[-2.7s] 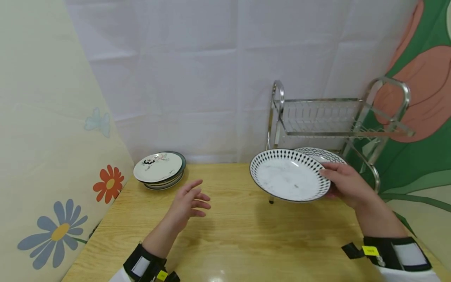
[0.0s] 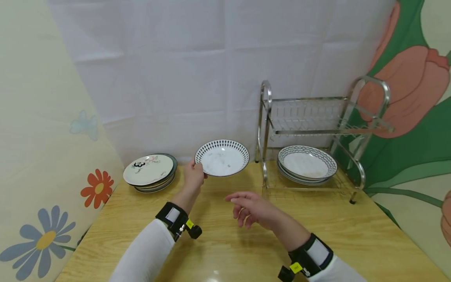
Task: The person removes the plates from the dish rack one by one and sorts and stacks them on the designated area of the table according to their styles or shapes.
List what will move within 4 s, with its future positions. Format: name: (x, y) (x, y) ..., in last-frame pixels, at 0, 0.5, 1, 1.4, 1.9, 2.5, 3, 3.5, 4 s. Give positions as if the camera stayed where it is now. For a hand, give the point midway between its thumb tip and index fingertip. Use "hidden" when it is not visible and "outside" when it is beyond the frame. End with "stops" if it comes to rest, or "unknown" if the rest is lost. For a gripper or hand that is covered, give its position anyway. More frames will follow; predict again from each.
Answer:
white plate with black diamond rim: (222, 158) (218, 169) (220, 172) stops
left hand: (209, 161) (209, 173) (210, 176) (210, 178) (204, 179) (202, 173) (208, 171) (204, 176) (204, 180)
right hand: (237, 201) (236, 203) (236, 204) (237, 204) (236, 204) (236, 204) (250, 186) (296, 156) (336, 153)

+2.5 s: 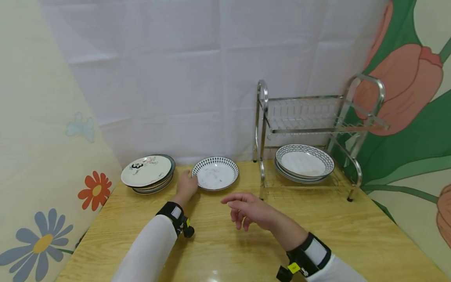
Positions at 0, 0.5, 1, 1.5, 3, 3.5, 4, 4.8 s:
white plate with black wavy rim: (304, 161) (304, 161) (304, 161) (304, 161) (304, 161) (304, 160) (303, 162) (264, 175)
left hand: (200, 173) (206, 171) (202, 176) (202, 181) (202, 183) (201, 184) (202, 184) (209, 179)
right hand: (234, 204) (248, 185) (293, 155) (333, 152) (338, 168) (339, 160) (337, 156) (295, 161)

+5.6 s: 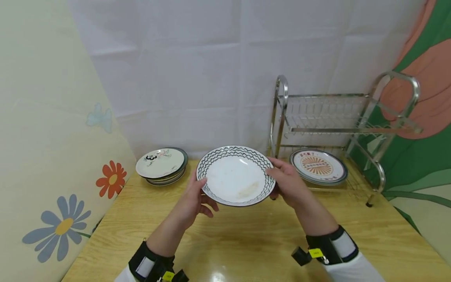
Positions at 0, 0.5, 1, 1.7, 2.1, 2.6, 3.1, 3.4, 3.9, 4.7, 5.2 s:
white plate with black wavy rim: (236, 176) (237, 179) (235, 176) (230, 145) (228, 148) (226, 163) (226, 167) stops
left hand: (215, 170) (217, 175) (215, 172) (212, 146) (214, 150) (215, 165) (213, 166) stops
right hand: (273, 164) (273, 166) (273, 167) (264, 173) (246, 202) (242, 208) (242, 208) (242, 208) (243, 207) (243, 208) (247, 199)

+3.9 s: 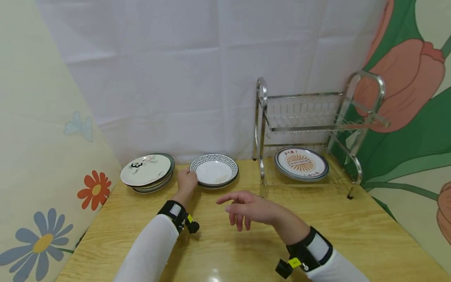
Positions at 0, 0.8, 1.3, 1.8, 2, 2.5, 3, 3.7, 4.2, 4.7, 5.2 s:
white plate with black wavy rim: (214, 170) (214, 171) (205, 167) stops
left hand: (200, 171) (201, 172) (198, 171) (199, 176) (202, 179) (203, 183) (205, 186) stops
right hand: (230, 207) (230, 207) (233, 199) (267, 162) (283, 155) (316, 143) (326, 160) (333, 164) (339, 166) (341, 166) (340, 156)

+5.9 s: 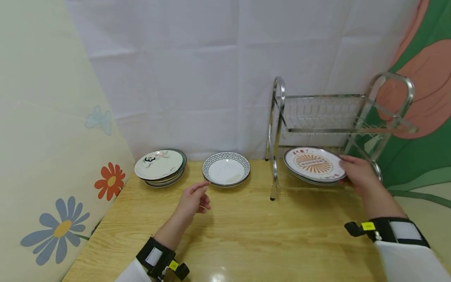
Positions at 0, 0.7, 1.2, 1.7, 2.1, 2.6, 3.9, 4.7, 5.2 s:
plate with orange sunburst and red lettering: (315, 164) (277, 175) (243, 175) (232, 176) (231, 176) (232, 173) (224, 164) (224, 169) (224, 170)
left hand: (217, 185) (227, 184) (224, 177) (222, 178) (220, 177) (218, 175) (213, 160) (214, 168) (213, 169)
right hand: (350, 158) (306, 158) (276, 163) (267, 170) (267, 172) (267, 171) (249, 191) (245, 197) (246, 198)

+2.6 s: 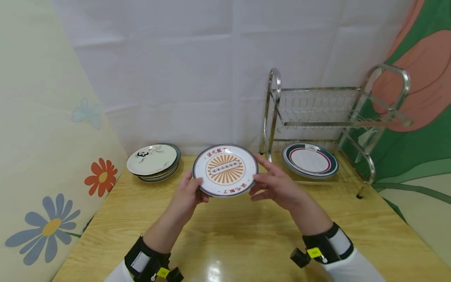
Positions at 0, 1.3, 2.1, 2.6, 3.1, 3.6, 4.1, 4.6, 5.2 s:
plate with orange sunburst and red lettering: (225, 169) (219, 159) (218, 164) stops
left hand: (212, 171) (208, 156) (208, 163) (208, 164) (208, 166) (208, 165) (209, 165) (212, 167) (222, 172)
right hand: (262, 166) (243, 186) (239, 193) (240, 193) (240, 194) (241, 193) (244, 188) (262, 168) (298, 140)

